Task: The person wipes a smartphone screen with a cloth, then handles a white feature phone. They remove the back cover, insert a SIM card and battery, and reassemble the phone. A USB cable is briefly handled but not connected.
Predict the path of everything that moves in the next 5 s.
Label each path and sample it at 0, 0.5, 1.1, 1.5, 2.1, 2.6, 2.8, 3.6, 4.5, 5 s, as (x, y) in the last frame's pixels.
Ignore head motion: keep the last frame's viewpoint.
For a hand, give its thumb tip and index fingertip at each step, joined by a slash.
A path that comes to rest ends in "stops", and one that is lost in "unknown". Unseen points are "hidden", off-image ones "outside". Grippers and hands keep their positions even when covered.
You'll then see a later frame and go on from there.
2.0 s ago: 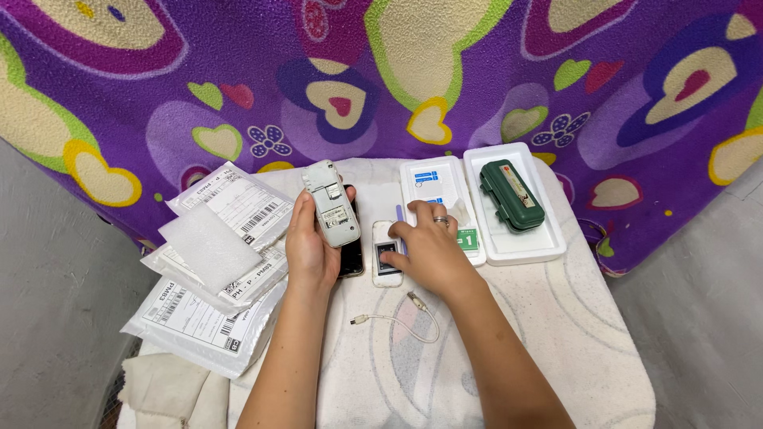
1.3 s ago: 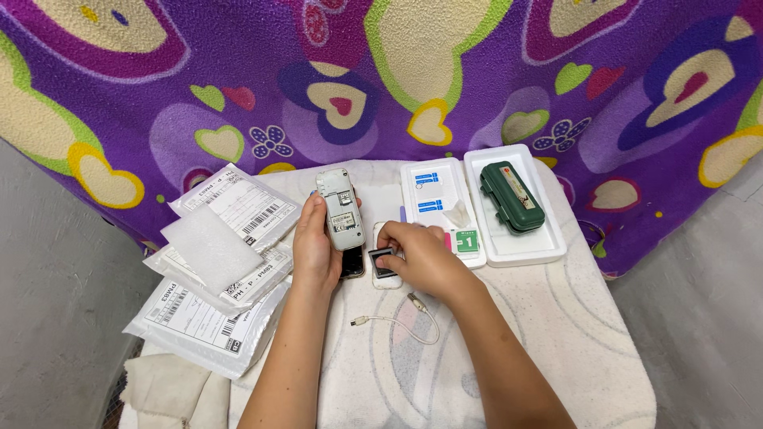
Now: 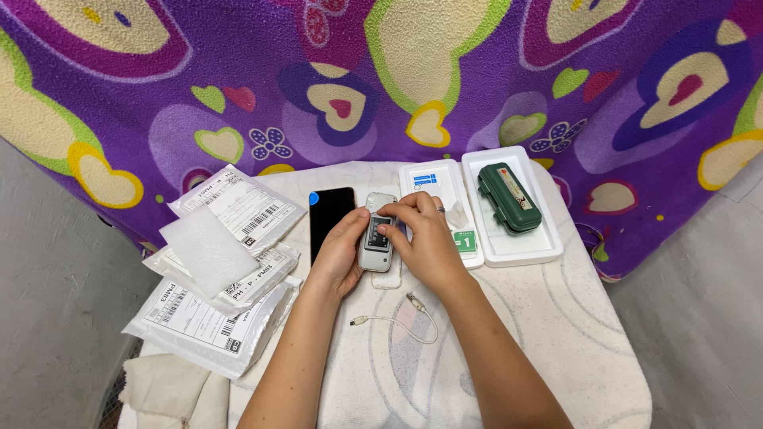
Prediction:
white feature phone: (378, 232) (374, 222) (380, 222) (377, 221) (330, 206) (336, 209) (336, 207) (358, 215) (374, 218) (387, 226)
black phone battery: (379, 232) (374, 226) (379, 229) (377, 229) (333, 209) (340, 211) (338, 211) (363, 223) hidden hidden
white back cover with blue sticker: (386, 275) (386, 275) (386, 275) (386, 275) (379, 250) (385, 246) (385, 240) (387, 212) (380, 217) (392, 226)
left hand: (364, 212)/(377, 210) (363, 209)/(375, 199) (372, 211)/(380, 198) (368, 209)/(378, 197) (314, 199)/(325, 185) (320, 199)/(331, 186) (321, 197)/(330, 185) (353, 205)/(361, 186) (364, 207)/(372, 190) (383, 217)/(387, 199)
right hand: (378, 231)/(382, 214) (384, 212)/(390, 205) (383, 218)/(386, 217) (383, 217)/(386, 212) (371, 262)/(370, 253) (376, 261)/(380, 254) (381, 251)/(380, 245) (384, 213)/(384, 203) (373, 220)/(391, 193) (400, 198)/(397, 190)

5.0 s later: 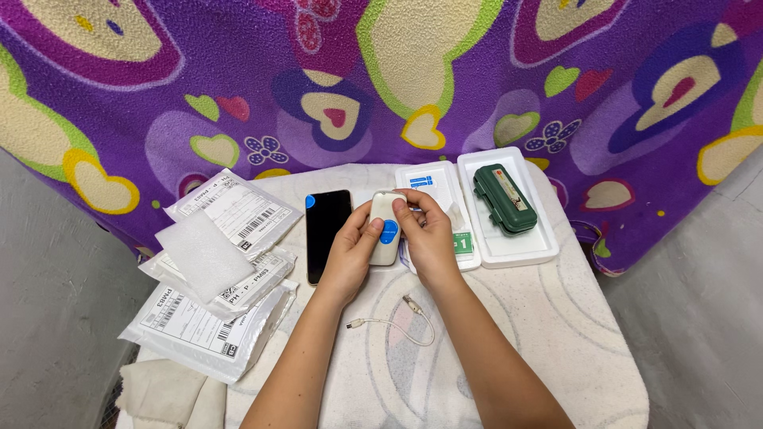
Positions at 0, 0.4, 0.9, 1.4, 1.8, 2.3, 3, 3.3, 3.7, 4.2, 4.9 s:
white feature phone: (384, 229) (386, 229) (385, 229) (379, 231) (376, 230) (378, 230) (361, 222) (364, 222) (365, 224) (370, 220) (370, 213)
white back cover with blue sticker: (384, 229) (386, 229) (385, 229) (379, 232) (376, 231) (378, 231) (359, 222) (362, 223) (363, 225) (369, 223) (370, 217)
left hand: (380, 220)/(385, 202) (382, 223)/(384, 204) (379, 220)/(382, 200) (368, 216)/(371, 202) (363, 214)/(367, 200) (359, 212)/(368, 202) (337, 205)/(343, 195) (336, 206)/(344, 196) (338, 208)/(346, 197) (362, 217)/(354, 198) (349, 214)/(343, 200)
right hand: (397, 201)/(393, 193) (399, 202)/(395, 197) (397, 205)/(394, 201) (384, 214)/(384, 206) (381, 216)/(379, 200) (380, 219)/(379, 209) (364, 228)/(370, 213) (366, 227)/(372, 218) (368, 228)/(374, 222) (370, 230)/(375, 219) (383, 214)/(383, 205)

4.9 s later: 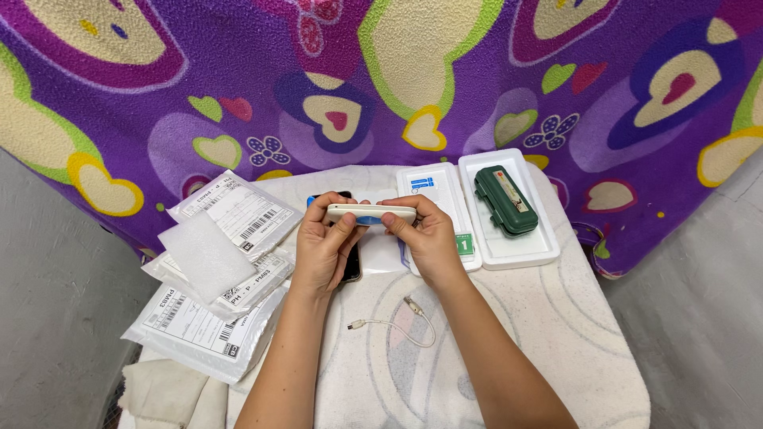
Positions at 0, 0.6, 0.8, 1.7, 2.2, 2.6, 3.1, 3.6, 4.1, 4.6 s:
white feature phone: (371, 213) (377, 217) (376, 212) (373, 213) (375, 210) (354, 225) (338, 214) (345, 219) (376, 232) (379, 233)
short white USB cable: (408, 334) (408, 334) (408, 334) (408, 334) (408, 334) (408, 334) (408, 335) (404, 333) (385, 310) (384, 310)
left hand: (350, 215)/(344, 200) (372, 224)/(368, 206) (367, 219)/(363, 201) (368, 219)/(366, 200) (360, 213)/(365, 194) (344, 210)/(356, 210) (332, 209)/(334, 199) (340, 215)/(339, 199) (375, 228)/(362, 207) (375, 230)/(358, 204)
right hand: (384, 215)/(383, 206) (384, 218)/(383, 204) (390, 208)/(389, 194) (386, 215)/(387, 196) (383, 219)/(384, 205) (360, 254)/(349, 237) (365, 331)/(373, 309) (362, 306)/(369, 296) (393, 269)/(403, 271) (396, 267)/(405, 267)

